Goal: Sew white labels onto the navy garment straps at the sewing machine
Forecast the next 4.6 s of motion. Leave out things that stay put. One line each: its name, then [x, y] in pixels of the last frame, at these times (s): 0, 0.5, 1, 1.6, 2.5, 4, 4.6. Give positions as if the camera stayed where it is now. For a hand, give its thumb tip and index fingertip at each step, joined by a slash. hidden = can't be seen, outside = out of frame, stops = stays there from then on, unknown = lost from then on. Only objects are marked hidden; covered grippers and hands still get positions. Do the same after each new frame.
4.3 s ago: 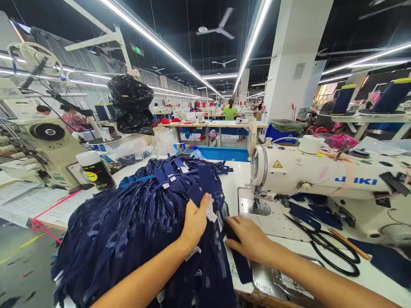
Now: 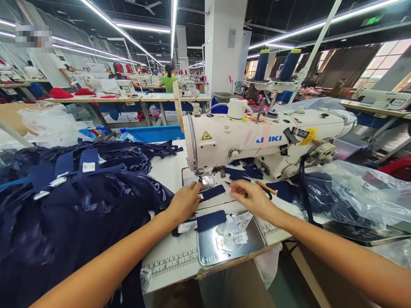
navy garment with labeled straps: [211, 193] [209, 196] [204, 197] stops
small gray label: hidden hidden [208, 191] [200, 193] [200, 195] stops
left hand: [198, 196]/[203, 192] [191, 213]/[199, 210] [194, 213]/[203, 205] stops
right hand: [231, 194]/[228, 191] [234, 182]/[235, 183] [213, 194]/[219, 200] [205, 194]/[202, 191] [208, 198]/[202, 193] [208, 199]/[202, 196] [210, 202]/[203, 200]

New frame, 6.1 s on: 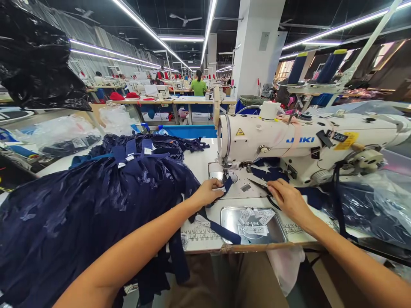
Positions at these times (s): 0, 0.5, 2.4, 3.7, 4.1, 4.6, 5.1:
navy garment with labeled straps: [225, 186] [233, 190] [233, 206] [234, 209] [233, 215] stops
wooden-handled awl: hidden hidden [282, 230] [279, 202] [275, 201] hidden hidden
left hand: [223, 193]/[222, 191] [227, 200]/[224, 193] [219, 196]/[226, 196] [222, 198]/[225, 201] [223, 200]/[226, 203] [222, 201]/[227, 203] [224, 203]/[230, 205]
right hand: [270, 187]/[265, 186] [242, 182]/[243, 184] [309, 242]/[303, 244] [247, 200]/[241, 206] [243, 203]/[238, 208] [240, 205]/[234, 209] [238, 201]/[234, 208]

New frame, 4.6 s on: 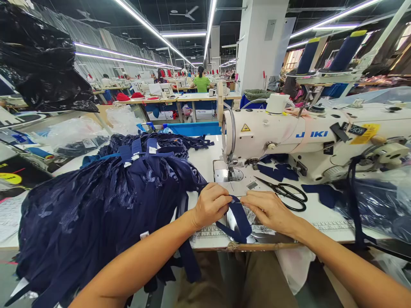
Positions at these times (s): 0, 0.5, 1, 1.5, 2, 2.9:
left hand: [227, 199]/[232, 202] [229, 201]/[235, 203] [225, 197]/[229, 200] [231, 203]/[233, 204] [232, 204]/[235, 206] [233, 206]/[235, 209]
right hand: [246, 204]/[240, 208] [243, 200]/[239, 207] [239, 202]/[248, 211] [248, 195]/[240, 195] [253, 195]/[242, 198] [252, 200]/[242, 203]

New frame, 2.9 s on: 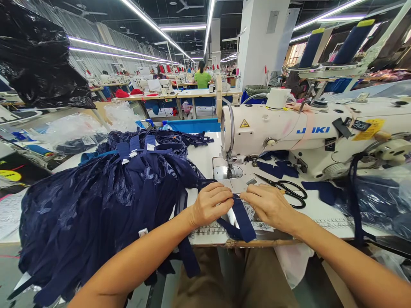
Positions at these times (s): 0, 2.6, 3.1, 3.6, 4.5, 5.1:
navy garment with labeled straps: [242, 216] hidden hidden [249, 208] [242, 198] [232, 193]
wooden-handled awl: [281, 192] hidden hidden hidden [306, 189] [306, 189]

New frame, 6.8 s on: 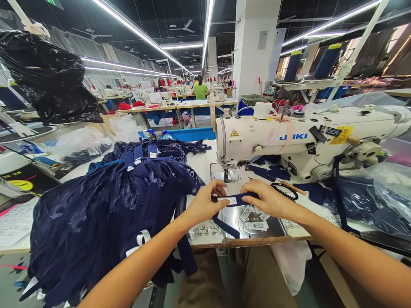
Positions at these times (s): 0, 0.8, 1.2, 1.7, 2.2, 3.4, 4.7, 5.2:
navy garment with labeled straps: [239, 199] [239, 207] [233, 205] [225, 190] [226, 185] [215, 180] [212, 179] [210, 179]
wooden-handled awl: [294, 188] [294, 188] [294, 188] hidden hidden [252, 199] [249, 199] [249, 201]
left hand: [229, 202]/[230, 192] [223, 206]/[226, 211] [226, 208]/[231, 189] [219, 194]/[215, 202] [221, 190]/[219, 198] [212, 187]/[212, 194] stops
right hand: [242, 197]/[243, 200] [241, 215]/[240, 199] [240, 202]/[240, 206] [267, 178]/[265, 181] [273, 176]/[272, 177] [228, 195]/[217, 188] stops

